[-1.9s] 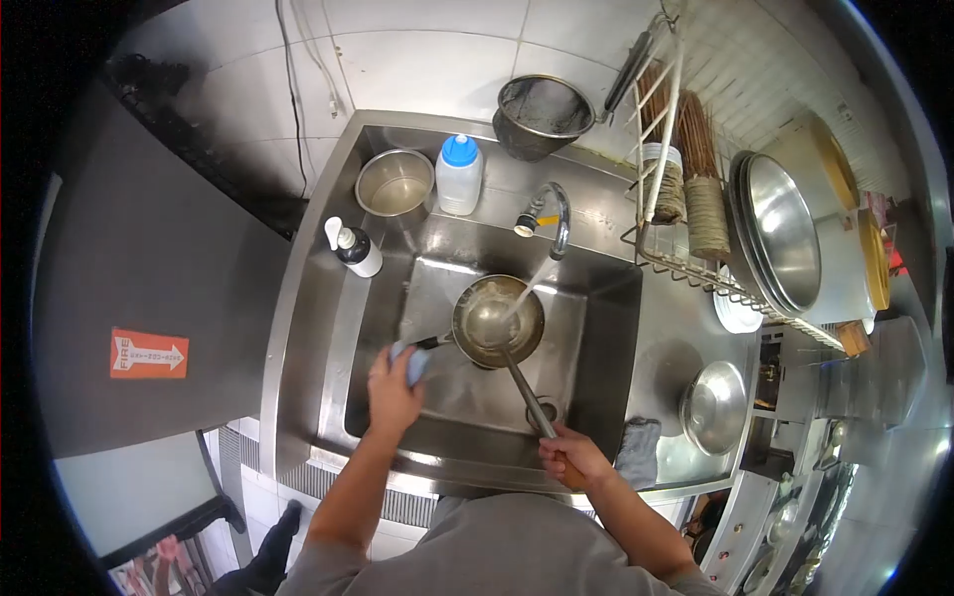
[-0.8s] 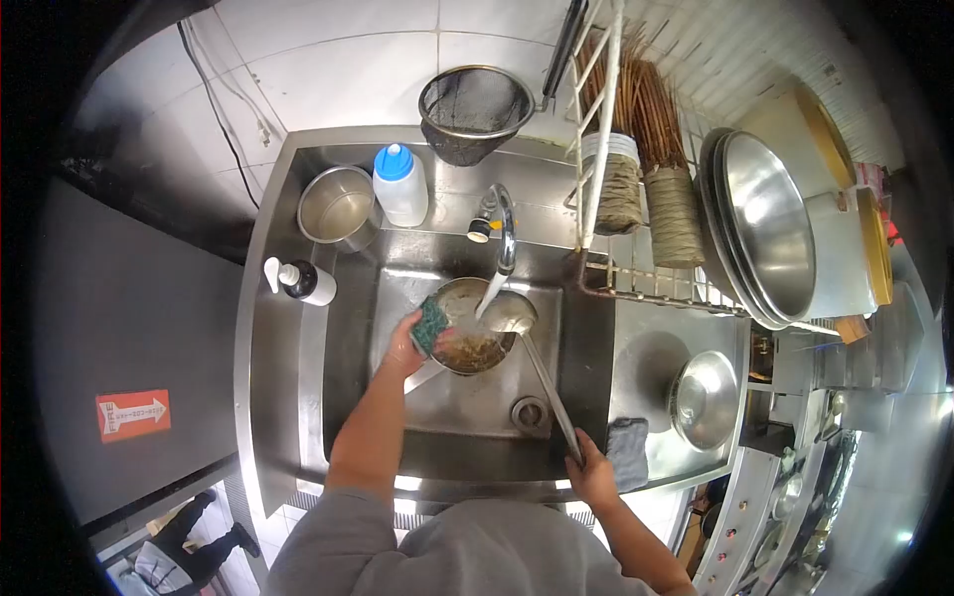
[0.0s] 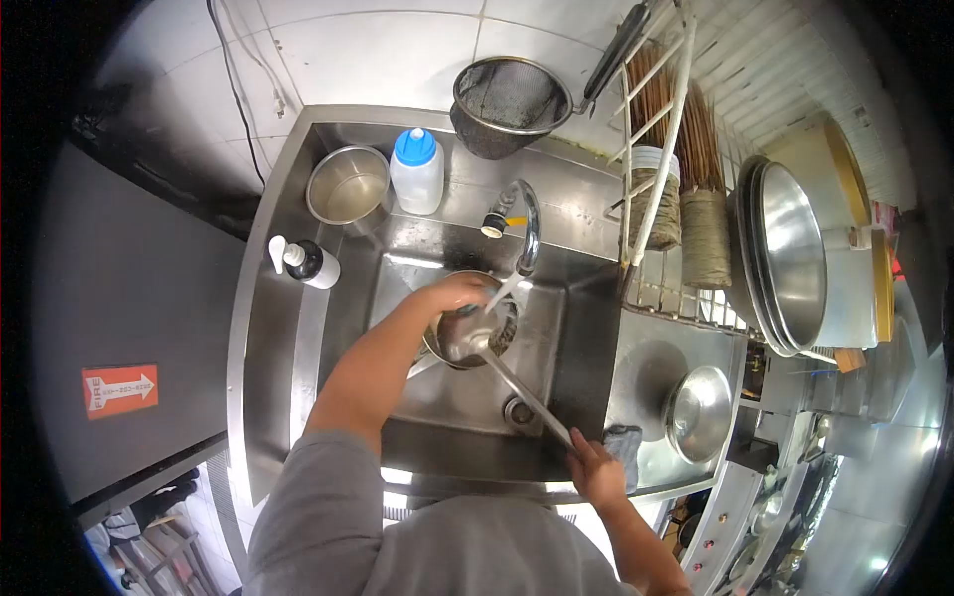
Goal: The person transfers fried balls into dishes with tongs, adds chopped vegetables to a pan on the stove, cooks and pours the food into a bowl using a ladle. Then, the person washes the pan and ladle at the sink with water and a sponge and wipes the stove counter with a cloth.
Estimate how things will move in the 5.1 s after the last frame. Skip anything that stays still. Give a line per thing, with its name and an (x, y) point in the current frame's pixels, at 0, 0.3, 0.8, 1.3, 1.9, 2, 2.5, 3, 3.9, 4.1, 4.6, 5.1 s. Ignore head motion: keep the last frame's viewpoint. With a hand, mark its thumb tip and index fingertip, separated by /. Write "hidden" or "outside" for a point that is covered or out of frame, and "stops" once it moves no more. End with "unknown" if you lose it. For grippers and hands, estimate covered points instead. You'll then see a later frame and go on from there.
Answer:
long-handled steel ladle: (510, 380) (525, 368) (517, 347) (549, 358) (652, 359) stops
blue and green sponge: (443, 339) (447, 346) (536, 390) (454, 373) (456, 415) (488, 407) (442, 349) (460, 350) (498, 367) (506, 371) (504, 364) (478, 351)
metal frying pan with black handle: (471, 320) (471, 320) (471, 320) (471, 320) (473, 316) (474, 316) (476, 337) (470, 354) (458, 358) stops
left hand: (493, 296)/(500, 284) (441, 319)/(458, 325) (534, 340)/(537, 354) (457, 378)/(448, 371) (454, 421)/(450, 415) (486, 415)/(488, 412) (450, 355)/(434, 340) (455, 353)/(453, 347) (452, 328)/(449, 326) (499, 378)/(497, 375) (494, 371)/(496, 366) (467, 357)/(470, 354)
right hand: (574, 455)/(577, 427) (571, 455)/(578, 428) (538, 422)/(538, 431) (563, 439)/(576, 438) (573, 401)/(600, 376) (533, 393)/(533, 393) (501, 423)/(509, 425) (500, 418)/(510, 434) (491, 419)/(504, 437) (503, 413)/(515, 433) (500, 418)/(511, 436) (498, 421)/(510, 435)

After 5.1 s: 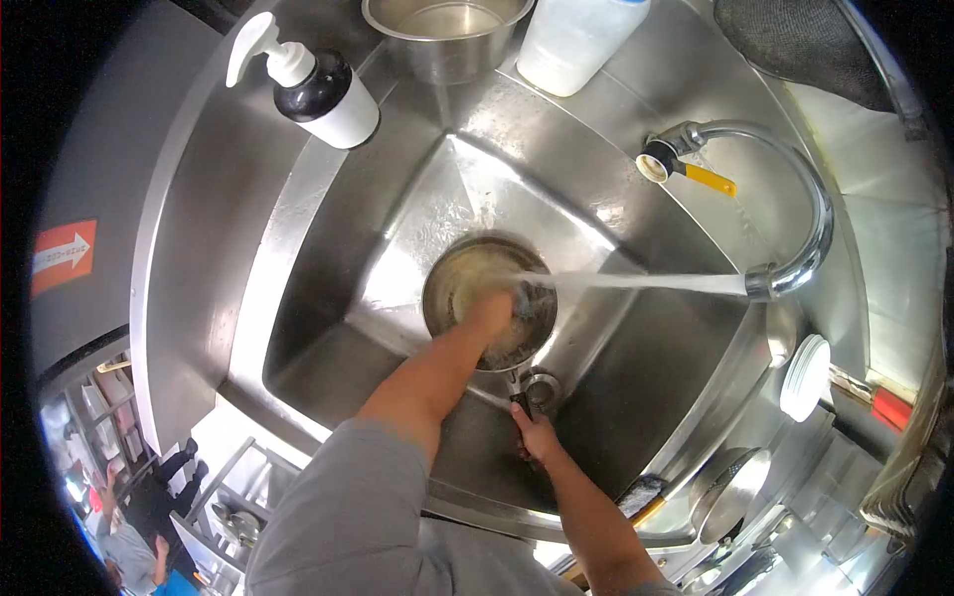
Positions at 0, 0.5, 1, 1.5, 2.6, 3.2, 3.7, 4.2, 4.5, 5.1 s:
long-handled steel ladle: (730, 425) (730, 425) (730, 425) (730, 425) (730, 425) (730, 425) (712, 408) (689, 495) (664, 540) outside
blue and green sponge: (520, 302) (508, 315) (489, 335) (241, 359) (240, 366) hidden hidden hidden hidden hidden
metal frying pan with black handle: (490, 302) (463, 311) (522, 303) (533, 298) (627, 351) (723, 514) outside outside outside (589, 582)
yellow tap lever: (710, 179) (710, 179) (710, 179) (710, 179) (710, 179) (703, 229) (737, 385) hidden hidden hidden
left hand: (503, 304)/(507, 301) (457, 272)/(454, 268) (473, 334)/(486, 323) (253, 381)/(239, 353) (535, 372)/(534, 341) (649, 228)/(680, 181) (653, 462)/(653, 443) (586, 519)/(576, 507) (607, 570)/(607, 564) unknown
right hand: (512, 401)/(518, 421) (496, 406)/(499, 432) (535, 416)/(543, 433) (548, 486)/(563, 490) (597, 520)/(614, 508) outside outside outside outside unknown

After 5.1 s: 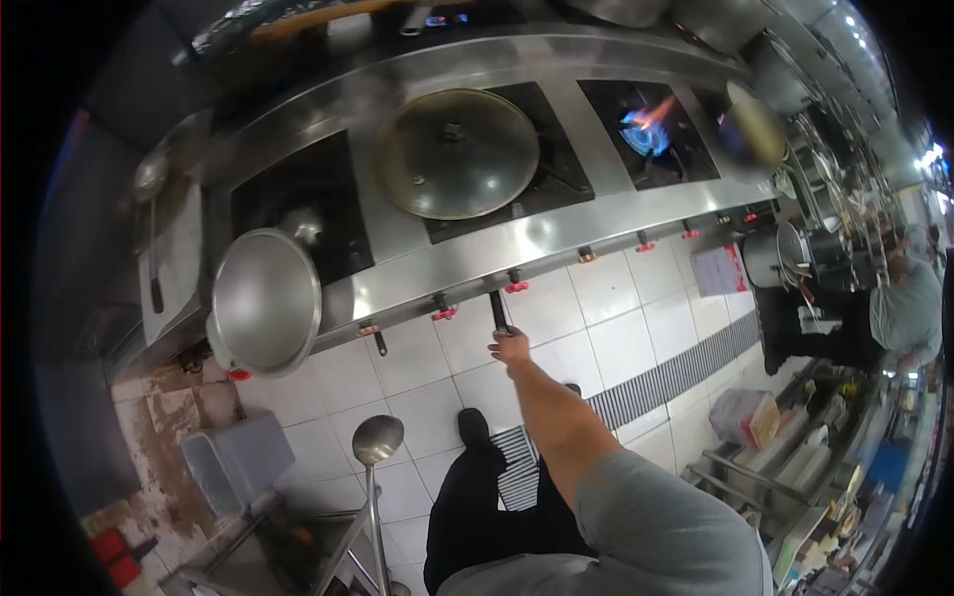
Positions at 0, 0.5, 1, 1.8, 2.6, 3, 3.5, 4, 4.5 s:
long-handled steel ladle: (516, 500) (691, 342) (797, 289) hidden hidden hidden hidden hidden hidden
metal frying pan with black handle: (521, 386) (468, 306) (468, 306) (468, 306) (468, 306) (468, 306) (468, 306) (468, 306) (456, 304)
glass lid with black knob: (458, 153) (458, 153) (458, 153) (458, 153) (441, 187) (553, 404) (603, 303) hidden hidden

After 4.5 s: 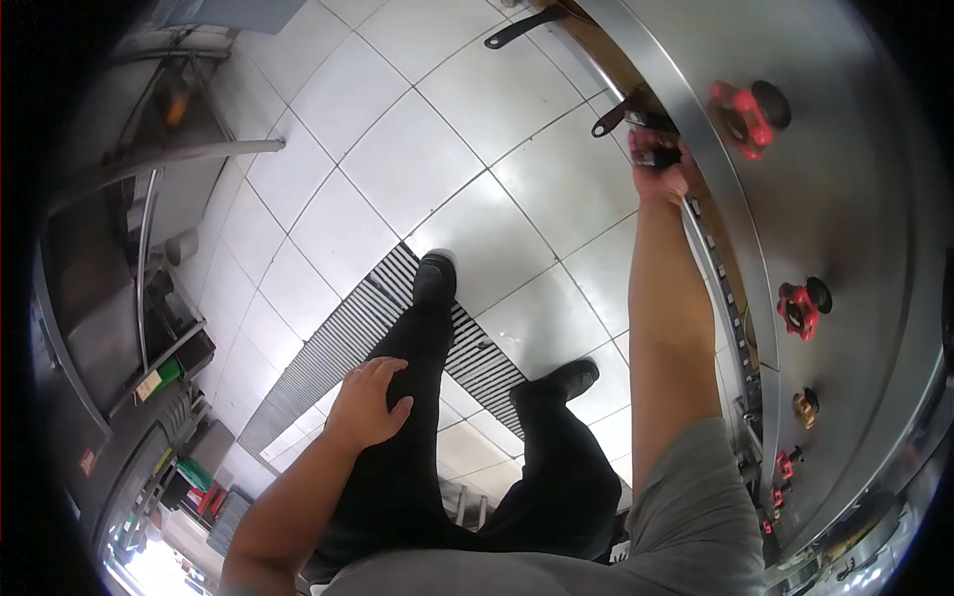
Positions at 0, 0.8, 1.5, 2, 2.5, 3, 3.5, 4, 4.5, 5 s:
metal frying pan with black handle: (662, 155) (704, 272) (688, 305) (688, 305) (688, 305) (688, 305) hidden hidden hidden hidden
pan with black handle: (650, 121) (697, 271) (686, 298) (686, 298) (686, 298) (686, 298) hidden hidden hidden hidden
green cloth: (796, 563) (796, 563) (796, 563) (796, 563) (796, 563) (796, 563) (790, 566) (843, 537) (917, 444) hidden
red gas valve knob: (784, 465) (784, 465) (784, 465) (776, 444) (764, 441) (759, 429) hidden hidden hidden hidden
left hand: (407, 397)/(401, 361) (423, 394)/(419, 364) (776, 451)/(757, 450) (781, 443)/(779, 423) (767, 455)/(778, 423) (738, 445)/(734, 425) (770, 442)/(768, 424) (777, 459)/(771, 443) (717, 469)/(705, 425) (503, 450)/(467, 412)
right hand: (690, 136)/(662, 119) (695, 261)/(691, 252) (633, 549)/(637, 538) (580, 570)/(573, 564) (646, 582)/(647, 572) (744, 576)/(755, 576) (775, 557)/(793, 554) (829, 537)/(845, 525) (928, 419)/(919, 425) unknown

